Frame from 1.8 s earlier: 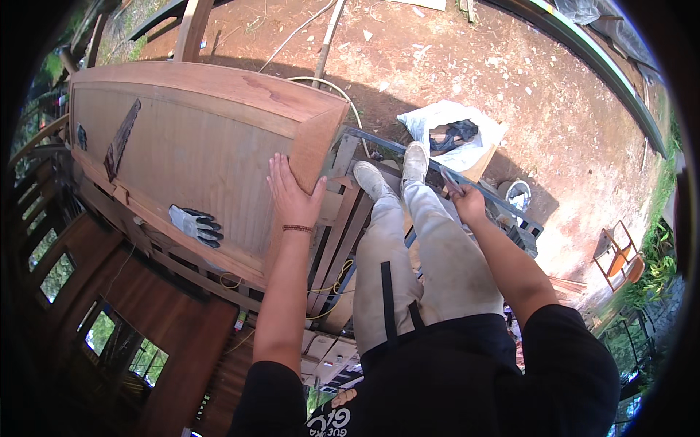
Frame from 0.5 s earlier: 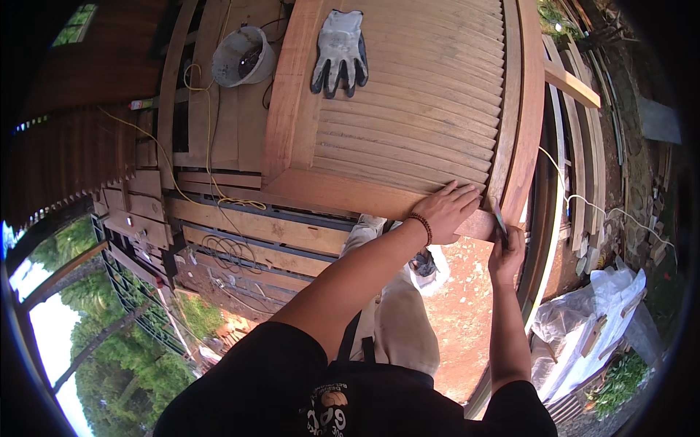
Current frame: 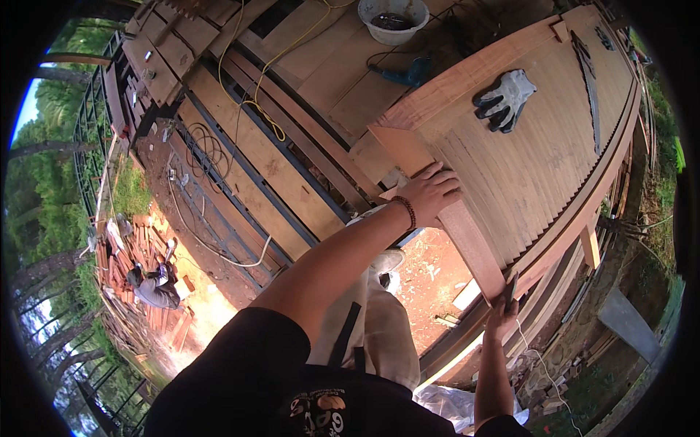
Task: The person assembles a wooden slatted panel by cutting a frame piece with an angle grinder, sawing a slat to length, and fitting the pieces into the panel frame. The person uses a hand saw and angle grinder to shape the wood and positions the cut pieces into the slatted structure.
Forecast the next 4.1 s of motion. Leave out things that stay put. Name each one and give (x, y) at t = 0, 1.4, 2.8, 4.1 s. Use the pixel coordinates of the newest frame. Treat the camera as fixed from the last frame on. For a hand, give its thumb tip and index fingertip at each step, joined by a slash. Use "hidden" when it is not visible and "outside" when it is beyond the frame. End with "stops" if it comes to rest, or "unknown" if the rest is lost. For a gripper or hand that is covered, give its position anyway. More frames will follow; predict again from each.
flat sandpaper stick: (510, 291) (506, 266) (498, 272) (441, 289)
left hand: (438, 224)/(457, 194) (436, 230)/(458, 201) (433, 231)/(458, 205) (404, 202)/(436, 176)
right hand: (503, 295)/(502, 297) (498, 274)/(502, 267) (492, 275)/(499, 269) (437, 294)/(438, 295)

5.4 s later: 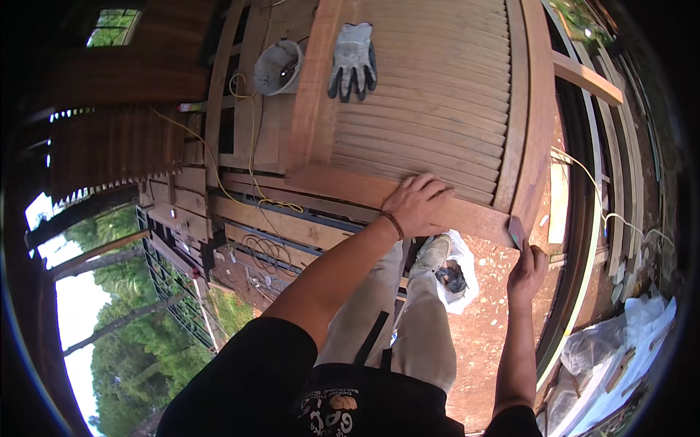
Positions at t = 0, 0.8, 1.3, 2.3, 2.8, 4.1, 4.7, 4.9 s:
flat sandpaper stick: (517, 235) (340, 177) (321, 171) (311, 187) (324, 192) (482, 268) (441, 198) (507, 210)
left hand: (442, 228)/(452, 190) (438, 213)/(432, 175) (451, 217)/(441, 174) (454, 218)/(444, 188) (444, 213)/(438, 187) (403, 218)/(385, 175) (397, 217)/(383, 184) (396, 215)/(381, 182)
right hand: (519, 251)/(522, 236) (353, 165)/(341, 164) (334, 164)/(321, 164) (330, 183)/(318, 179) (336, 189)/(324, 183) (476, 273)/(481, 262) (460, 234)/(462, 212) (500, 241)/(507, 223)

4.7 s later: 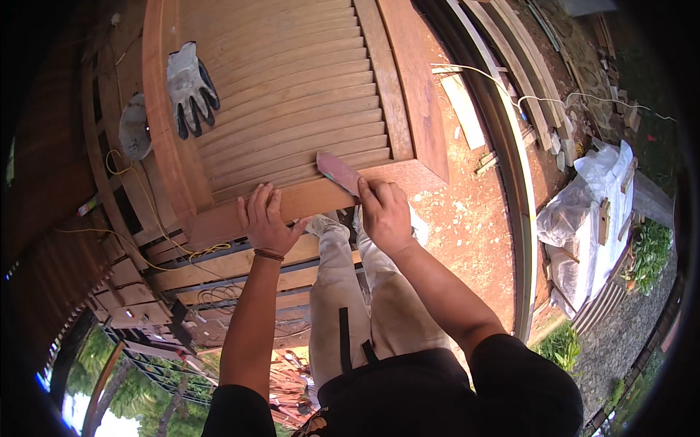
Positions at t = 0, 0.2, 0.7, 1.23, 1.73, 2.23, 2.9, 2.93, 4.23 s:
flat sandpaper stick: (341, 175) (416, 152) (454, 197) (425, 165) (434, 184) (424, 169) (449, 256) (452, 261) (320, 187)
left hand: (309, 215)/(278, 192) (306, 214)/(274, 190) (288, 208)/(262, 184) (273, 205)/(252, 181) (277, 207)/(256, 182) (280, 207)/(259, 181) (304, 204)/(279, 175) (307, 202)/(281, 173) (316, 342)/(312, 341)
right hand: (378, 200)/(369, 178) (422, 186)/(422, 166) (441, 204)/(436, 202) (416, 183)/(412, 176) (427, 204)/(432, 186) (417, 203)/(428, 182) (454, 264)/(454, 268) (456, 268)/(459, 275) (323, 196)/(325, 175)

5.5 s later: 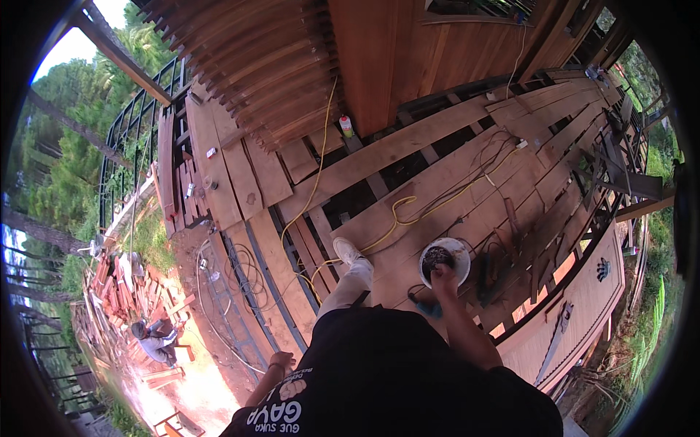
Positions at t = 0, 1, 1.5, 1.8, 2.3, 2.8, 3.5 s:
green and white glue bottle with red cap: (347, 127) (347, 127) (354, 129) (318, 130) (243, 146) (219, 206) (167, 293)
left hand: (292, 361)/(289, 360) (376, 233)/(366, 240) (396, 211)/(390, 219) (390, 221)/(385, 227) (393, 262)/(397, 267) (427, 191)/(431, 193) (452, 274)/(451, 270)
right hand: (434, 270)/(436, 266) (353, 146)/(354, 145) (364, 133)/(361, 130) (323, 126)/(331, 136) (244, 133)/(245, 154) (216, 199)/(211, 215) (163, 297)/(146, 289)

